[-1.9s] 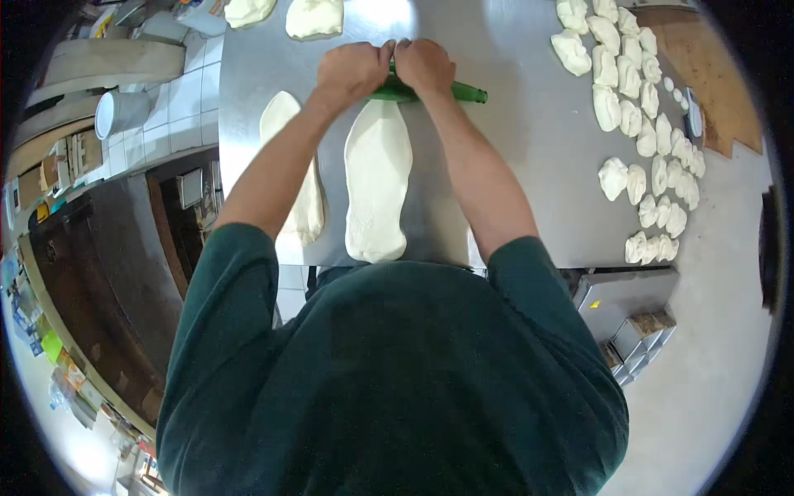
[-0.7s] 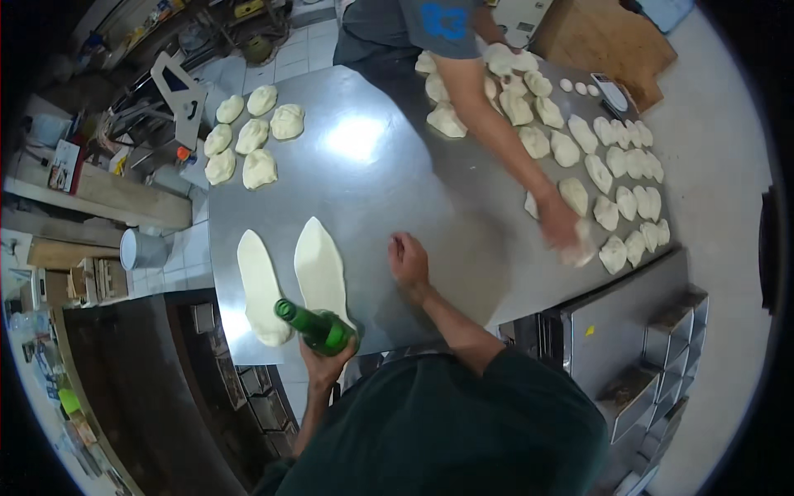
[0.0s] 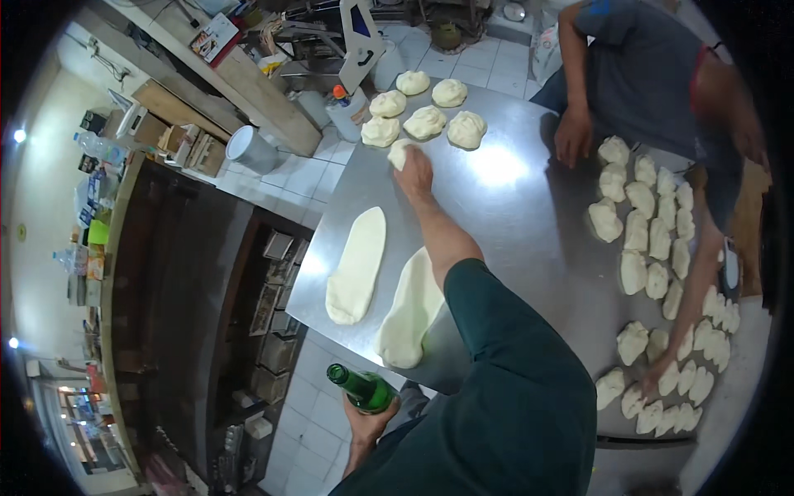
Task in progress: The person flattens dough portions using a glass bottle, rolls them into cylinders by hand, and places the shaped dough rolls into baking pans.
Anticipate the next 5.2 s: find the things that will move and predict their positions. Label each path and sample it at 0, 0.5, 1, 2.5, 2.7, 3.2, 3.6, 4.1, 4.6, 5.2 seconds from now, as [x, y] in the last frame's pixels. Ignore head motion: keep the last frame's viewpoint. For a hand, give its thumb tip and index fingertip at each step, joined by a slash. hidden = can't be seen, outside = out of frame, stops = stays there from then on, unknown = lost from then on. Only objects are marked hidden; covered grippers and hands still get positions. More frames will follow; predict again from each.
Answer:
green glass bottle: [365, 389] [359, 351] [372, 356] [485, 350] [502, 303] [491, 332] [467, 377] [494, 317] [515, 272] [473, 369]
dough portion: [402, 154] [480, 331] [472, 373] [473, 352] [478, 339] [483, 330] [480, 339] [477, 340] [480, 330] [483, 321]
left hand: [401, 400]/[368, 376] [385, 377]/[369, 348] [387, 387]/[379, 354] [462, 348]/[466, 327] [473, 262]/[467, 256] [469, 304]/[469, 285] [441, 372]/[452, 364] [477, 282]/[477, 277] [503, 223]/[492, 228] [442, 368]/[456, 349]
right hand: [401, 161]/[421, 139] [511, 298]/[495, 281] [466, 361]/[500, 350] [477, 361]/[500, 341] [508, 295]/[528, 289] [491, 321]/[512, 320] [457, 382]/[484, 367] [510, 299]/[520, 298] [528, 234]/[531, 247] [469, 376]/[496, 360]

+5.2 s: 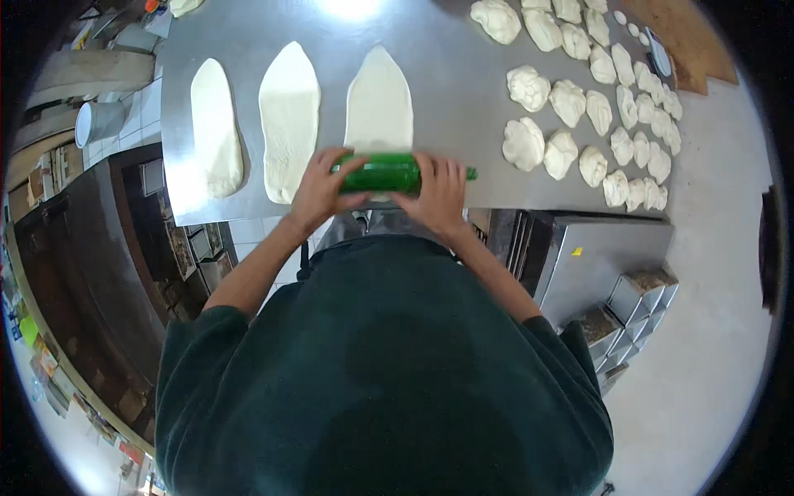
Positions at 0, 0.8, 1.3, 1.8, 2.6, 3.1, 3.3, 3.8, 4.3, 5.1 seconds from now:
green glass bottle: [395, 172] [399, 75] [398, 41] [326, 67] [205, 199] [304, 172] [351, 186] [387, 244] [585, 243] [605, 209]
dough portion: [185, 5] [185, 5] [185, 5] [185, 5] [253, 2] [681, 190] [454, 164] stops
left hand: [360, 188]/[364, 159] [354, 74]/[356, 65] [380, 48]/[374, 31] [337, 123]/[317, 92] [227, 240]/[228, 205] [293, 218]/[293, 172] [340, 233]/[331, 187] [376, 270]/[357, 228] [490, 228]/[513, 181] [340, 222]/[333, 196]
right hand: [395, 183]/[416, 152] [396, 73]/[404, 67] [405, 22]/[406, 33] outside [272, 3]/outside [606, 179]/[661, 177] [442, 219]/[439, 198] [449, 162]/[461, 137] [537, 214]/[573, 204] [561, 189]/[584, 207]

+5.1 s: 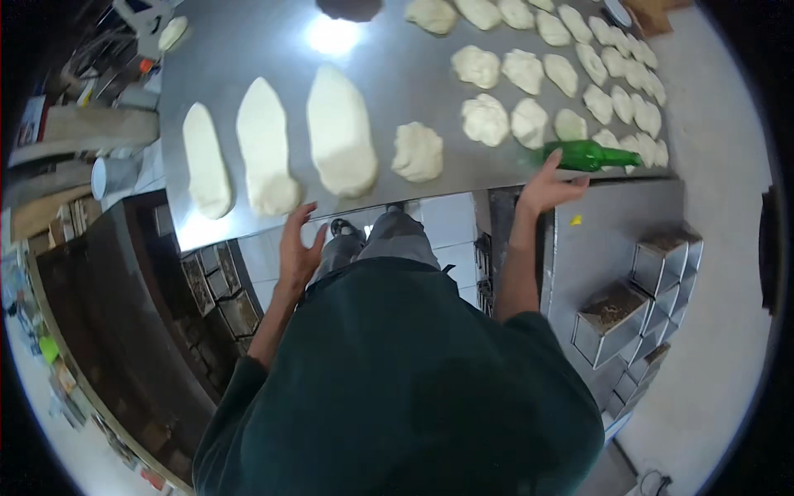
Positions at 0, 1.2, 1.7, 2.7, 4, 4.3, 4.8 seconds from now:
dough portion: [341, 131] [339, 112] [333, 106] [326, 68] [341, 67] [359, 91] [347, 93]
left hand: [324, 229]/[312, 204] [343, 166]/[345, 167] [331, 121]/[318, 102] [300, 53]/[306, 49] [334, 61]/[346, 62] [353, 87]/[350, 73] [281, 219]/[274, 201]
right hand: [540, 155]/[571, 169] [359, 164]/[361, 159] [354, 117]/[360, 99] [345, 51]/[345, 48] [354, 61]/[353, 62] [384, 88]/[381, 81] [306, 208]/[305, 180]

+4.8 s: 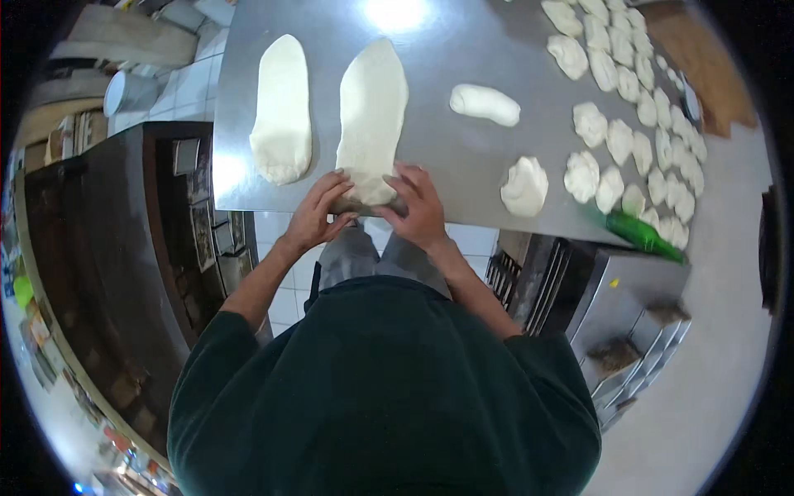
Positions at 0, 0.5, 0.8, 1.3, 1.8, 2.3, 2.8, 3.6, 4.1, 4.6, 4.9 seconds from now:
dough portion: [282, 110] [282, 110] [282, 110] [282, 110] [282, 110] [282, 110] [282, 110] [289, 107] [288, 71] [286, 58] [282, 45]
dough portion: [371, 122] [376, 105] [376, 91] [375, 82] [387, 62] [388, 29] [418, 87] [409, 84] stops
left hand: [353, 205]/[352, 183] [360, 148]/[343, 122] [367, 124]/[349, 93] [361, 104]/[350, 75] [369, 47]/[372, 35] [371, 15]/[388, 29] [404, 68]/[415, 75] [294, 147]/[277, 125] [292, 104]/[276, 81] [280, 79]/[277, 59] [262, 35]/[270, 21]
right hand: [386, 201]/[398, 173] [384, 151]/[405, 133] [387, 129]/[407, 104] [393, 109]/[411, 83] [399, 60]/[413, 46] [406, 20]/[400, 30] [432, 81]/[432, 75] [305, 149]/[314, 130] [310, 102]/[324, 75] [310, 76]/[319, 53] [318, 48]/[317, 34]

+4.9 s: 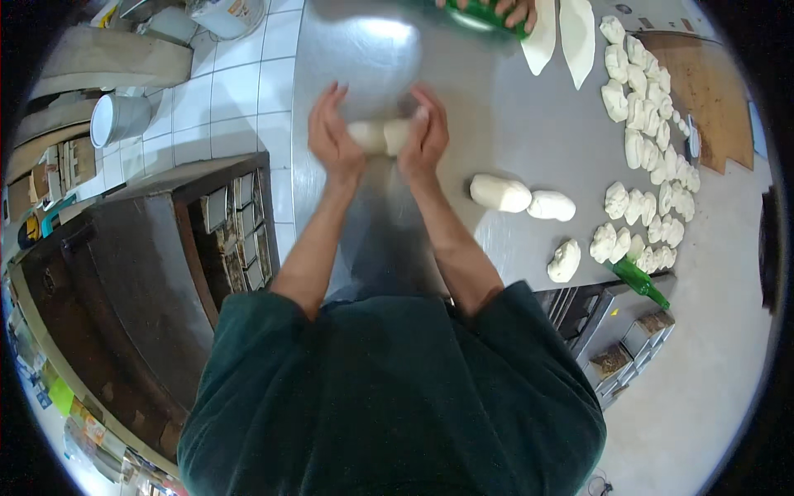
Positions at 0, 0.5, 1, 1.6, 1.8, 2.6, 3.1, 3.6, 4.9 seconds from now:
dough portion: [380, 138] [387, 112] [420, 174] [419, 238] [365, 270] [469, 324] [578, 343] [609, 350] [613, 420]
dough portion: [500, 193] [500, 193] [500, 193] [500, 193] [500, 194] [524, 358] [612, 402] [584, 366] [587, 375]
left hand: [344, 111]/[347, 88] [366, 98]/[370, 90] [394, 151]/[401, 132] [340, 163]/[366, 134] [341, 205]/[345, 211] [456, 283]/[467, 283] [576, 308]/[582, 310] [608, 319]/[608, 323] [626, 387]/[628, 374]
right hand: [410, 136]/[405, 114] [394, 103]/[394, 95] [414, 174]/[436, 153] [403, 227]/[437, 188] [475, 213]/[509, 187] [548, 348]/[539, 346] [621, 398]/[614, 391] [583, 364]/[576, 360] [612, 402]/[609, 388]

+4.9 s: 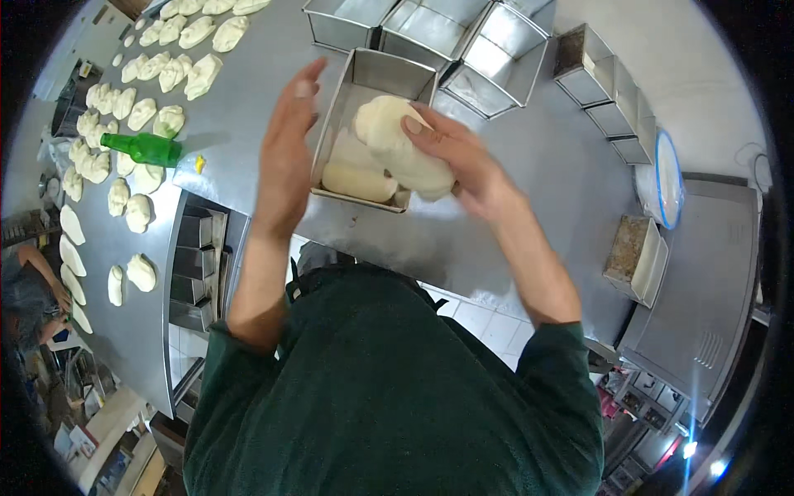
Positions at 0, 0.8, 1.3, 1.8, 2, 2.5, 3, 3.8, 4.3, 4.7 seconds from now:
dough portion: [404, 146] [365, 152] stops
dough portion: [115, 285] [115, 285] [115, 285] [115, 285] [115, 285] [124, 282] [79, 303] [388, 109] [378, 109] [389, 110]
left hand: [305, 94]/[323, 71] [237, 168]/[248, 156] [339, 192]/[323, 152] [254, 243]/[230, 225] [183, 304]/[174, 300] [135, 289]/[137, 282] [91, 298]/[92, 277] [312, 158]/[308, 116] [342, 162]/[340, 136] [348, 165]/[346, 136]
right hand: [413, 117]/[388, 119] [368, 163]/[369, 147] [355, 143]/[364, 139] [384, 125]/[387, 111] [314, 97]/[312, 75] [137, 273]/[118, 268] [105, 302]/[83, 293] [373, 140]/[381, 108] [365, 118]/[371, 98] [382, 124]/[388, 99]

